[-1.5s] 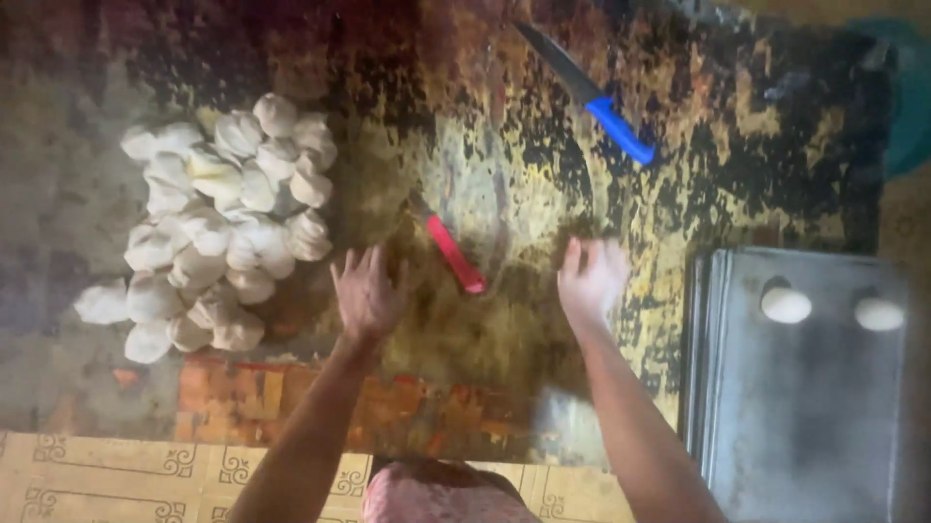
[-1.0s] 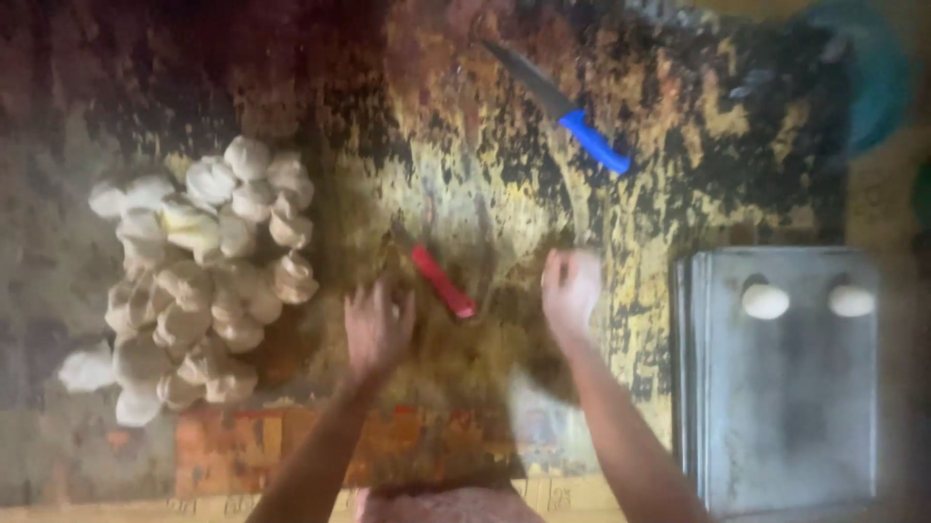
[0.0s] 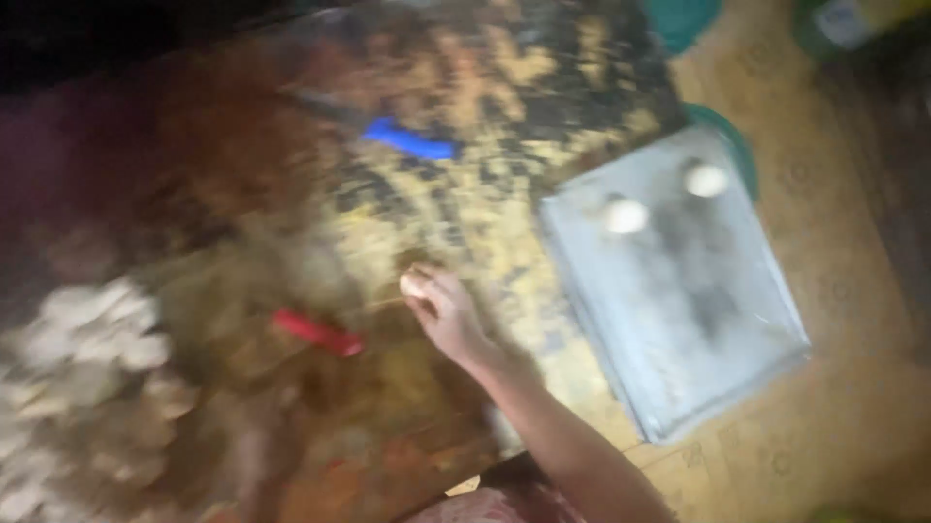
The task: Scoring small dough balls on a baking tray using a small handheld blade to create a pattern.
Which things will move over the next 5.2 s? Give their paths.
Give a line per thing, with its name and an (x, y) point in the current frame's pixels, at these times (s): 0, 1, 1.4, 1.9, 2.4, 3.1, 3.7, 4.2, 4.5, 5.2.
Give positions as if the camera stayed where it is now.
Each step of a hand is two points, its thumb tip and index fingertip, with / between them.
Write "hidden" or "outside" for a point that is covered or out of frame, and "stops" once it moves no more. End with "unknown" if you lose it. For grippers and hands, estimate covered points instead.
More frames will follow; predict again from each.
small dough ball: (266, 421) (699, 286) stops
small dough ball: (416, 283) (762, 250) stops
small dough ball: hidden hidden (177, 398) (366, 490) (328, 452) (302, 430) (314, 470) (300, 447) (308, 440) (284, 418)
small dough ball: hidden hidden hidden (375, 453) (516, 360) (508, 336) (535, 362) (531, 337) (511, 343) (497, 285)
left hand: (303, 397)/(300, 382) (372, 464)/(347, 435) (196, 395)/(175, 384) (410, 498)/(384, 490) (355, 434)/(326, 422) (319, 403)/(297, 393) (339, 432)/(307, 415) (329, 415)/(308, 405) (333, 419)/(321, 403) (308, 389)/(278, 382)
right hand: (421, 295)/(408, 283) (415, 387)/(407, 354) (453, 349)/(446, 313) (404, 455)/(383, 437) (500, 369)/(506, 350) (491, 331)/(491, 315) (508, 351)/(503, 341) (514, 337)/(516, 328) (491, 330)/(493, 321) (486, 289)/(482, 281)

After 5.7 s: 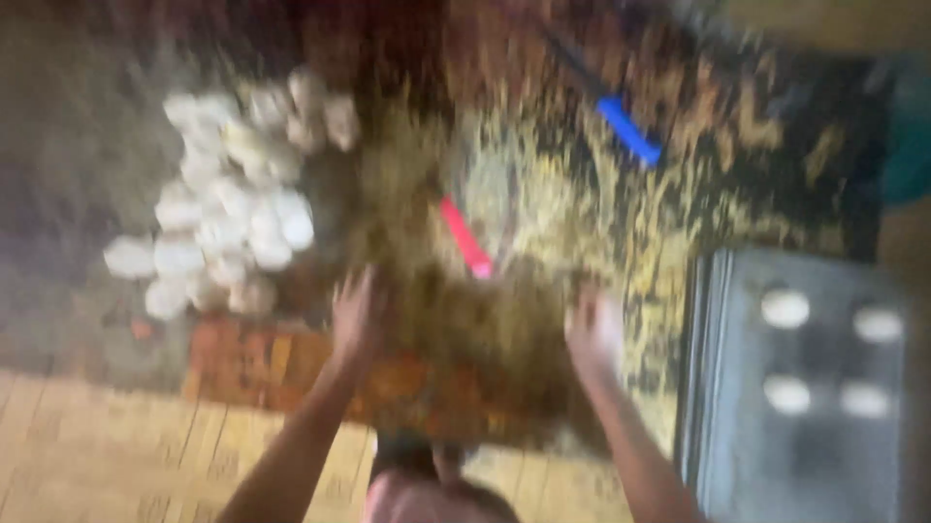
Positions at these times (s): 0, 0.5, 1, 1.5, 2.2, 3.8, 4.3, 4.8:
small dough ball: (359, 302) (360, 293) (385, 242) (401, 241) (432, 262) hidden hidden (875, 511)
small dough ball: (591, 314) (608, 303) (607, 241) (595, 217) (632, 264) hidden hidden hidden
small dough ball: hidden hidden hidden hidden hidden (327, 335) (483, 429) (447, 394)
small dough ball: hidden hidden hidden hidden hidden (344, 325) (525, 396) (642, 401)
rough lump of dough: hidden hidden hidden hidden hidden (302, 325) (335, 346) (335, 346)
left hand: (393, 281)/(379, 260) (400, 284)/(390, 261) (421, 232)/(413, 218) (436, 232)/(423, 229) (424, 275)/(432, 257) (342, 358)/(326, 333) (484, 427)/(489, 428) (479, 384)/(458, 363)
right hand: (581, 294)/(586, 284) (591, 289)/(593, 282) (597, 229)/(601, 226) (589, 209)/(590, 201) (602, 268)/(599, 255) (605, 346)/(619, 314) (531, 435)/(526, 403) (615, 388)/(629, 378)

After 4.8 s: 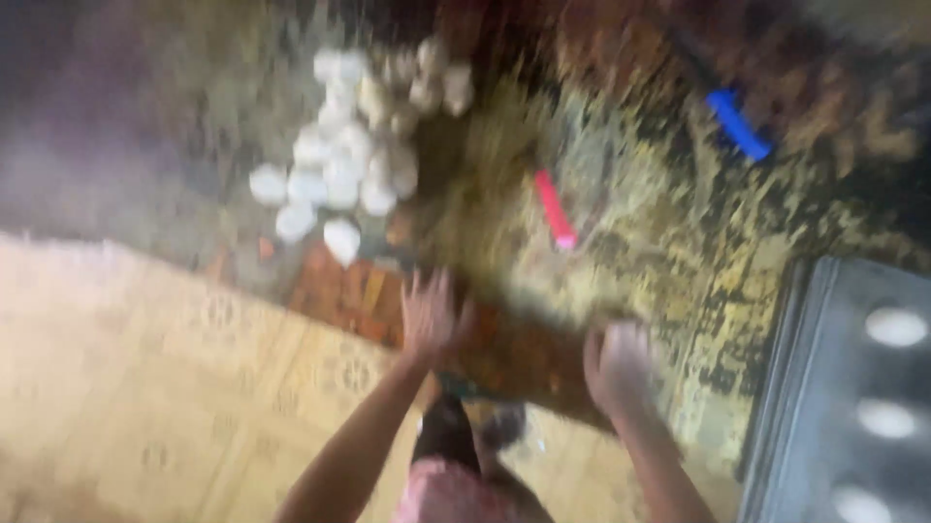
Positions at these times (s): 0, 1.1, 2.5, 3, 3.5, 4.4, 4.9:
small dough ball: (433, 304) (446, 242) (430, 255) (455, 204) (463, 206) (486, 221) (930, 393)
small dough ball: (620, 349) (652, 289) (663, 326) (672, 260) (660, 259) (665, 234) (918, 478)
left hand: (464, 301)/(449, 279) (471, 245)/(459, 210) (462, 251)/(455, 223) (486, 206)/(478, 175) (485, 221)/(483, 196) (506, 220)/(499, 218) (922, 401)/(907, 359)
right hand: (595, 331)/(611, 326) (645, 277)/(648, 270) (643, 295)/(647, 304) (660, 237)/(664, 254) (646, 238)/(649, 252) (672, 232)/(660, 240) outside

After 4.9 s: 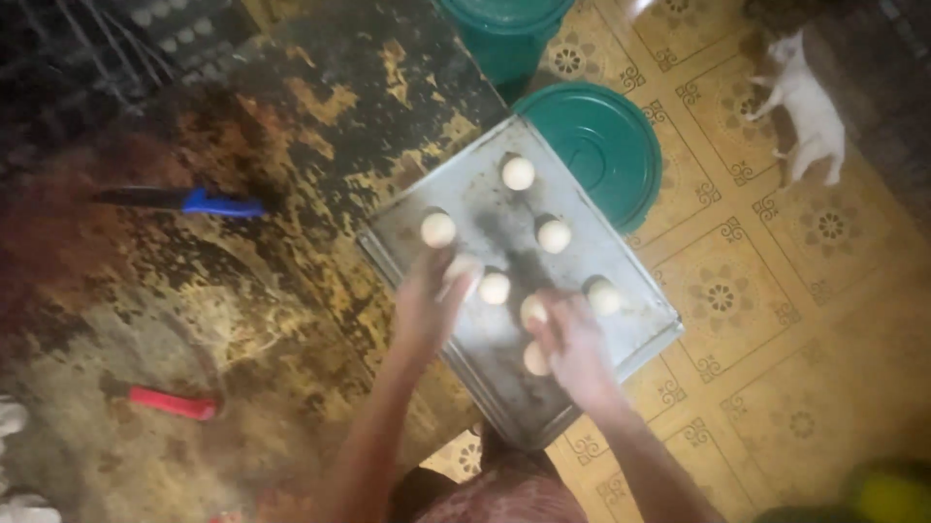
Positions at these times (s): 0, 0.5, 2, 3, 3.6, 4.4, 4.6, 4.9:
small red-handled knife: (161, 401) (161, 401) (463, 238) (486, 271) (564, 261) (566, 261) (559, 196) (585, 210)
small dough ball: (463, 272) (494, 225) (494, 225) (494, 225) (507, 228) (507, 223) hidden hidden
small dough ball: (535, 311) (555, 300) stops
left hand: (467, 279)/(444, 254) (394, 384)/(390, 382) (447, 245)/(436, 224) (449, 251)/(430, 232) (516, 239)/(499, 224) (510, 237)/(493, 217) (524, 207)/(510, 176) (533, 187)/(517, 170)
right hand: (530, 323)/(533, 311) (447, 351)/(443, 332) (468, 251)/(455, 225) (488, 273)/(468, 246) (563, 276)/(549, 248) (563, 271)/(548, 245) (562, 206)/(549, 181) (581, 211)/(561, 189)

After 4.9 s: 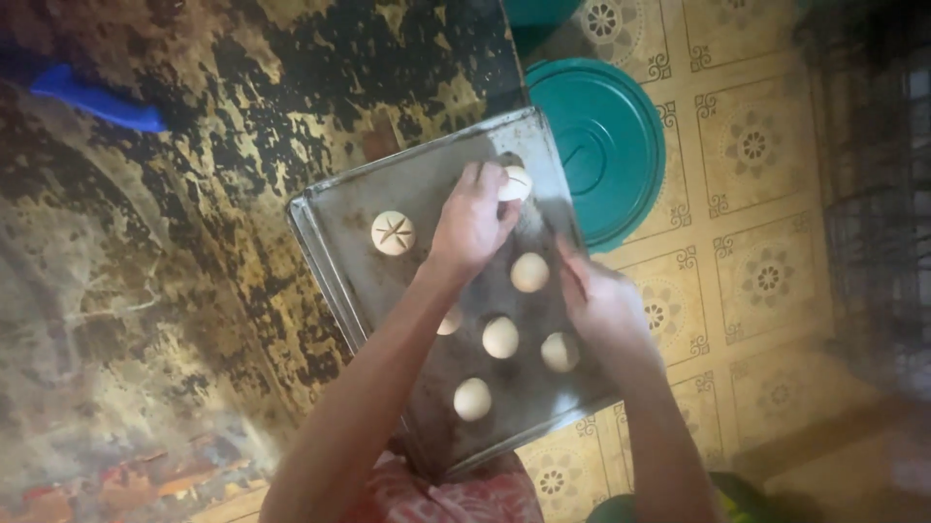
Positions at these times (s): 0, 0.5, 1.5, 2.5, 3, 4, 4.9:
small red-handled knife: (566, 261) (563, 231) (471, 373) (514, 424) (552, 419) (568, 365) (602, 336)
left hand: (517, 202)/(504, 177) (520, 207)/(499, 181) (443, 327)/(429, 309) (439, 349)/(425, 317) (505, 356)/(487, 339) (514, 350)/(503, 322) (546, 297)/(523, 277)
right hand: (561, 265)/(547, 229) (563, 249)/(553, 207) (473, 386)/(464, 347) (507, 433)/(506, 397) (543, 427)/(536, 387) (562, 381)/(555, 348) (597, 353)/(586, 323)

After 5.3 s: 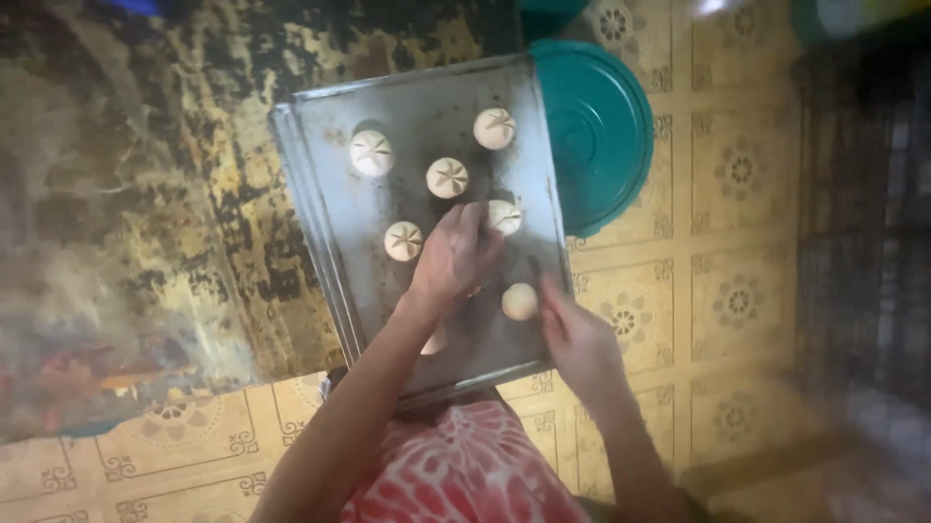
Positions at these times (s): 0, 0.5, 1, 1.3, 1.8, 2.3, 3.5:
small red-handled knife: (548, 301) (457, 385) (451, 390) (471, 418) (502, 422) (555, 355) (594, 322)
left hand: (499, 243)/(482, 212) (424, 363)/(418, 339) (428, 364)/(412, 334) (433, 358)/(414, 338) (433, 369)/(417, 335) (522, 327)/(514, 303) (417, 392)/(395, 363)
right hand: (542, 311)/(537, 281) (455, 401)/(451, 362) (451, 402)/(440, 370) (469, 426)/(453, 402) (496, 434)/(488, 413) (556, 368)/(544, 340) (582, 333)/(591, 315)

